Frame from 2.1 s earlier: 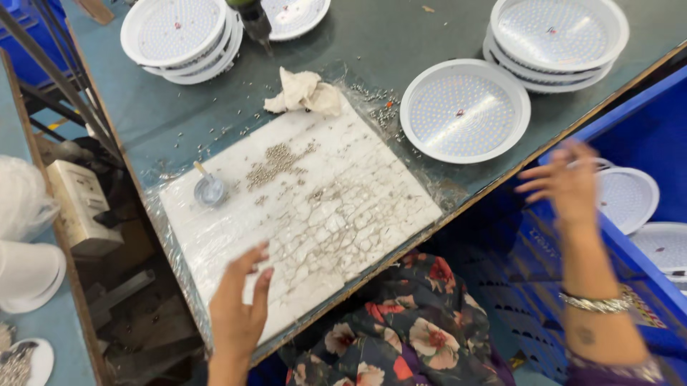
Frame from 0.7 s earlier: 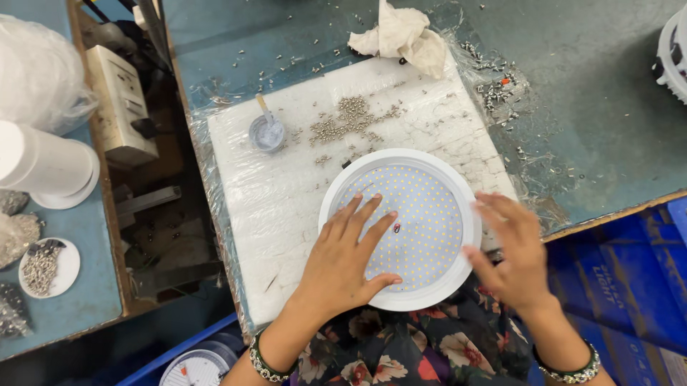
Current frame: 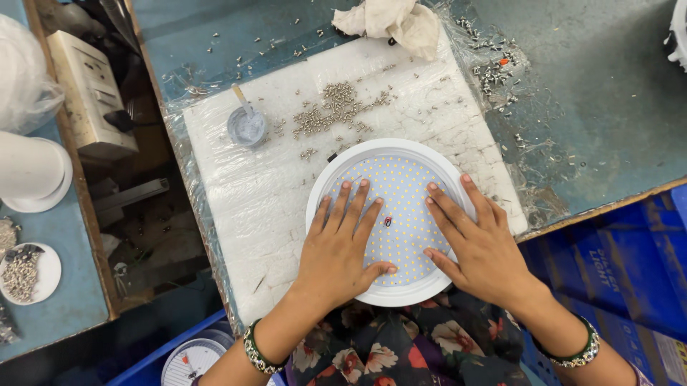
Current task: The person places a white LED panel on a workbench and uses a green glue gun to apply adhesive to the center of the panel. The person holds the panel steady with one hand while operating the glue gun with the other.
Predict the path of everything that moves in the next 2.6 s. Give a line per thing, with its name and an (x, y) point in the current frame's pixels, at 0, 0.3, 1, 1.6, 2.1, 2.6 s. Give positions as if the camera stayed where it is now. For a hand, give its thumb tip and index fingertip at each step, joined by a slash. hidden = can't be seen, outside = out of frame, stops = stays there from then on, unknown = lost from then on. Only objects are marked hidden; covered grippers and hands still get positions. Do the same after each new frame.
left hand: (396, 270)/(377, 198) (409, 277)/(396, 198) (421, 267)/(419, 203) (421, 272)/(416, 206) (417, 270)/(412, 200) (396, 285)/(419, 215)
right hand: (428, 253)/(430, 202) (451, 247)/(459, 191) (454, 228)/(464, 183) (470, 237)/(484, 196) (469, 230)/(456, 223) (468, 230)/(452, 224)

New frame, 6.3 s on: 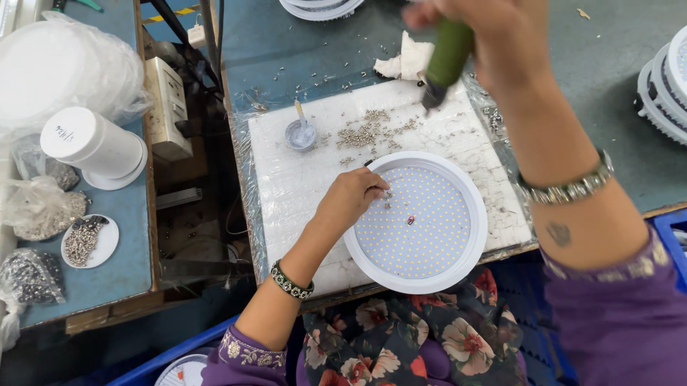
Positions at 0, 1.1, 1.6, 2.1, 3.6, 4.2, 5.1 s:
green electric screwdriver: hidden (535, 145) (579, 136) (562, 139) (489, 136) (479, 138) (536, 145)
left hand: (381, 193)/(386, 186) (422, 222)/(421, 200) (431, 221)/(421, 189) (429, 207)/(422, 167) (418, 219)/(409, 188) (417, 219)/(407, 190) (378, 195)/(380, 192)

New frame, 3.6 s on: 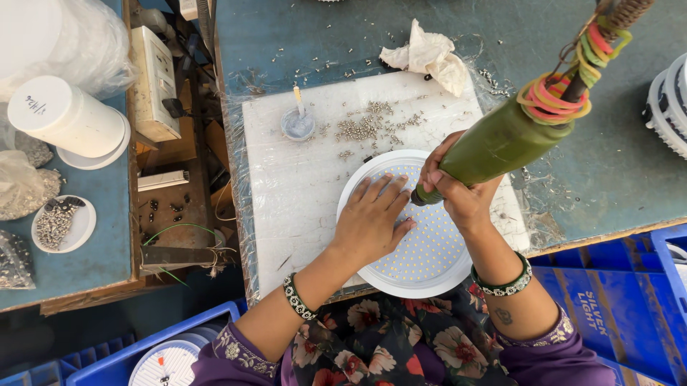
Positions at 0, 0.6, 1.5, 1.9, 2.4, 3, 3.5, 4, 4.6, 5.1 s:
green electric screwdriver: (496, 145) (485, 146) (546, 159) (556, 178) (548, 167) (560, 165) (566, 170) (538, 170) (493, 200) (484, 198)
left hand: (414, 223)/(407, 191) (413, 223)/(404, 192) (374, 195)/(376, 192) (363, 203)/(370, 198) (365, 196)/(369, 192) (416, 241)/(409, 223) (416, 240)/(409, 218) (409, 236)/(405, 212) (403, 237)/(403, 215) (400, 299)/(399, 252)
right hand: (436, 173)/(443, 158) (428, 171)/(432, 164) (474, 196)/(481, 181) (486, 212)/(489, 193) (474, 210)/(479, 189) (470, 201)/(480, 175) (473, 207)/(482, 180) (455, 209)/(464, 187) (430, 219)/(438, 210) (419, 216)/(428, 209)

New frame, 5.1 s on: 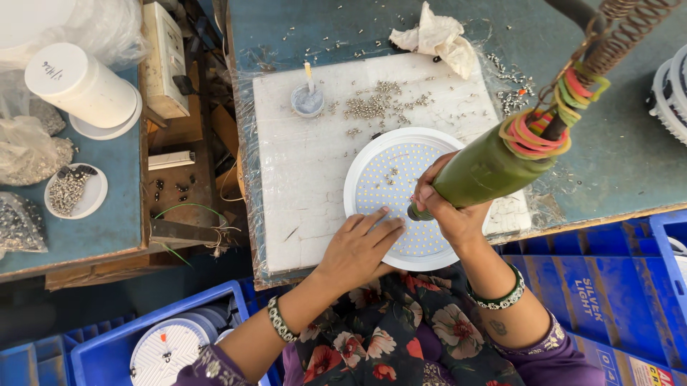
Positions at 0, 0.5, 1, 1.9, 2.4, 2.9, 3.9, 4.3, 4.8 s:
green electric screwdriver: (488, 168) (486, 173) (550, 130) (605, 139) (595, 146) (583, 157) (544, 151) (535, 151) (555, 123)
left hand: (402, 273)/(402, 227) (400, 261)/(402, 230) (383, 195)/(387, 185) (427, 215)/(421, 211) (429, 217)/(425, 212) (430, 212)/(427, 205) (426, 219)/(423, 195) (420, 236)/(420, 196) (395, 200)/(398, 182)
right hand: (425, 187)/(434, 180) (423, 187)/(433, 181) (465, 168)/(472, 161) (500, 172)/(511, 157) (494, 175)/(508, 160) (485, 177)/(500, 164) (465, 172)/(477, 163) (459, 171)/(473, 160) (470, 158)/(482, 144)

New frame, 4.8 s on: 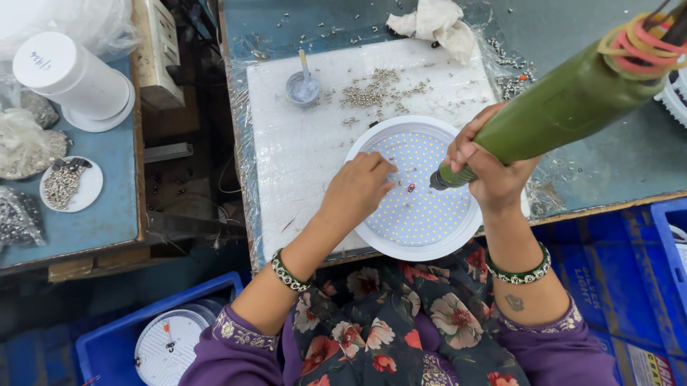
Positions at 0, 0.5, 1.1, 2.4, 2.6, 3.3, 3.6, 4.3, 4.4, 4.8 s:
green electric screwdriver: (553, 107) (546, 110) (558, 103) (485, 113) (482, 112) (518, 112) (556, 140) (560, 174) (558, 177) (550, 183)
left hand: (392, 189)/(394, 171) (401, 189)/(398, 182) (408, 189)/(403, 165) (390, 182)/(392, 152) (388, 182)/(388, 150) (370, 177)/(377, 171) (386, 190)/(387, 183) (412, 227)/(413, 216) (412, 229)/(406, 207) (409, 225)/(400, 202)
right hand: (466, 144)/(478, 131) (460, 148)/(471, 130) (461, 145)/(470, 129) (416, 144)/(423, 136) (416, 144)/(420, 141) (456, 138)/(463, 128) (473, 172)/(484, 156) (471, 193)/(486, 179) (474, 194)/(489, 178) (468, 205)/(483, 188)

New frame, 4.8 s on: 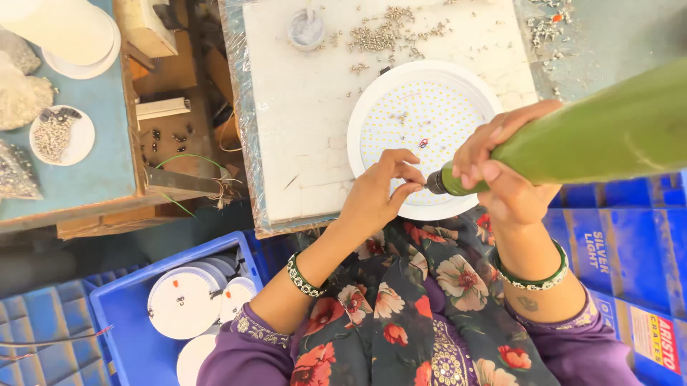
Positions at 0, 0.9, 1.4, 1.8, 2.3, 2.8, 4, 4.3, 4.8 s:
green electric screwdriver: (585, 134) (535, 156) (502, 147) (496, 147) (612, 88) (680, 104) (633, 120) (633, 111) (620, 100)
left hand: (418, 185)/(410, 160) (407, 192)/(411, 166) (405, 208)/(408, 163) (407, 210)/(407, 157) (390, 124)/(389, 111) (455, 170)/(451, 159) (471, 154)/(483, 126) (471, 152)/(483, 123) (457, 145)/(476, 116)
right hand: (487, 160)/(506, 141) (441, 175)/(459, 157) (425, 170)/(436, 159) (424, 169)/(435, 155) (522, 127)/(531, 120) (559, 130)/(579, 113) (527, 130)/(549, 113) (531, 124)/(547, 113) (528, 117)/(544, 108)

